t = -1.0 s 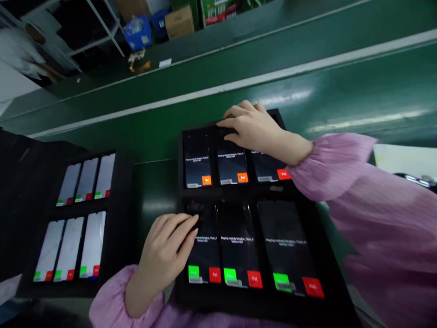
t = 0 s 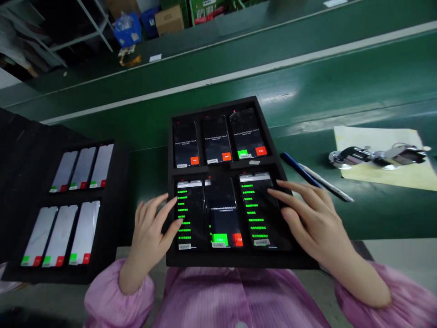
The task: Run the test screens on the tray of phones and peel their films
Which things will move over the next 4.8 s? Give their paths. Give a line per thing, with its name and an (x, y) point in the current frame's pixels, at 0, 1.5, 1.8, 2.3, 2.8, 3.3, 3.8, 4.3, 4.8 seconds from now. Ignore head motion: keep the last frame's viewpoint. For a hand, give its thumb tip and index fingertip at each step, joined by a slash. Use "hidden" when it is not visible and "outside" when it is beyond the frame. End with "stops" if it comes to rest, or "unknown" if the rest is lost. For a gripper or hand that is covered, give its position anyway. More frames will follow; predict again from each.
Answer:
left hand: (175, 214)/(176, 196) (178, 206)/(180, 192) (182, 172)/(178, 158) (210, 171)/(207, 156) (187, 128)/(184, 128) (190, 131)/(190, 129) (184, 140)/(181, 134) (171, 164)/(173, 154) (180, 208)/(183, 196)
right hand: (281, 203)/(265, 189) (209, 206)/(207, 189) (210, 205)/(209, 191) (247, 154)/(248, 152) (235, 118)/(237, 124) (240, 117)/(236, 122) (225, 117)/(229, 124) (205, 128)/(208, 131) (209, 128)/(209, 133)

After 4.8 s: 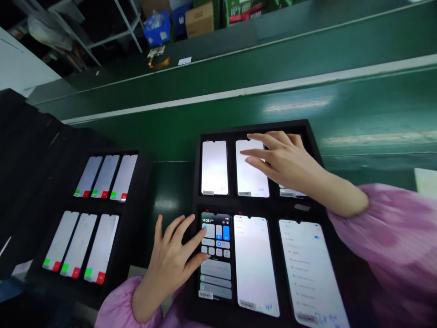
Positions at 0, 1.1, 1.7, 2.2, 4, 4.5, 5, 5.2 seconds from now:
black smartphone: (252, 169) (252, 169) (252, 169) (252, 169) (252, 164) outside outside outside
black foam tray of phones: (253, 206) (253, 206) (253, 206) (253, 206) (252, 202) outside outside outside
left hand: (202, 245)/(206, 229) (254, 161)/(255, 140) (194, 250)/(198, 231) (197, 244)/(203, 226) unknown
right hand: (248, 159)/(243, 158) (338, 194)/(306, 181) (282, 150)/(278, 151) (332, 186)/(306, 167) (370, 258)/(325, 230) outside unknown

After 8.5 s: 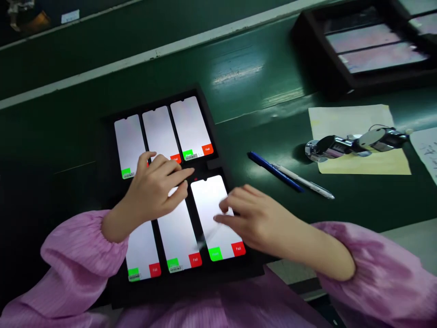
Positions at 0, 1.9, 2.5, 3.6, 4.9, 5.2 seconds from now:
clear screen film with barcode label: (178, 232) hidden (171, 189) (162, 188) (164, 221) (164, 221)
left hand: (183, 179)/(192, 172) (105, 288)/(127, 287) (113, 208)/(122, 199) unknown

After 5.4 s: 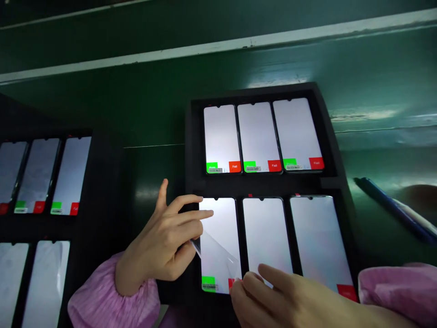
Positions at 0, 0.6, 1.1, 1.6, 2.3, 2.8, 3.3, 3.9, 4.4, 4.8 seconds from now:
clear screen film with barcode label: (220, 246) (219, 245) (221, 187) (220, 213) (216, 241) (211, 276) stops
left hand: (184, 234)/(192, 244) (177, 208)/(192, 191) (162, 208)/(177, 207) (171, 260)/(192, 249) (170, 286)/(191, 274) (179, 320)/(207, 307) (173, 259)/(170, 227) (215, 178)/(218, 169) (263, 178)/(236, 143) (249, 177)/(235, 140)
right hand: (247, 324)/(244, 310) (241, 272)/(236, 274) (240, 192)/(247, 193) (237, 237)/(248, 230) (236, 286)/(234, 275) outside/(280, 312) (399, 252)/(363, 214) (370, 186)/(341, 170) (291, 136)/(286, 131) (302, 133)/(291, 141)

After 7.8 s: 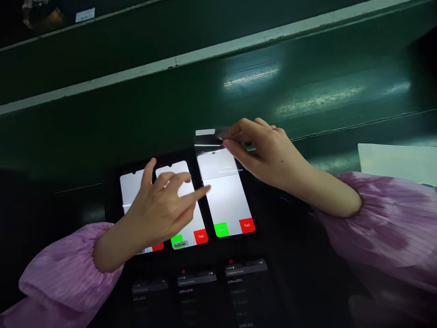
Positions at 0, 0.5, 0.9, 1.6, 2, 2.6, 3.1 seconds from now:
clear screen film with barcode label: (215, 152) (209, 196) (196, 195) stops
clear screen film with barcode label: (182, 205) (182, 205) (182, 205) (184, 207) (176, 164) (178, 148) (179, 151)
left hand: (188, 197)/(203, 187) (163, 185)/(167, 190) (145, 282)/(162, 291) (124, 205)/(137, 191) (168, 246)/(162, 261) (164, 236)/(151, 256) (165, 236)/(151, 254)
right hand: (228, 141)/(227, 145) (230, 210)/(224, 201) unknown

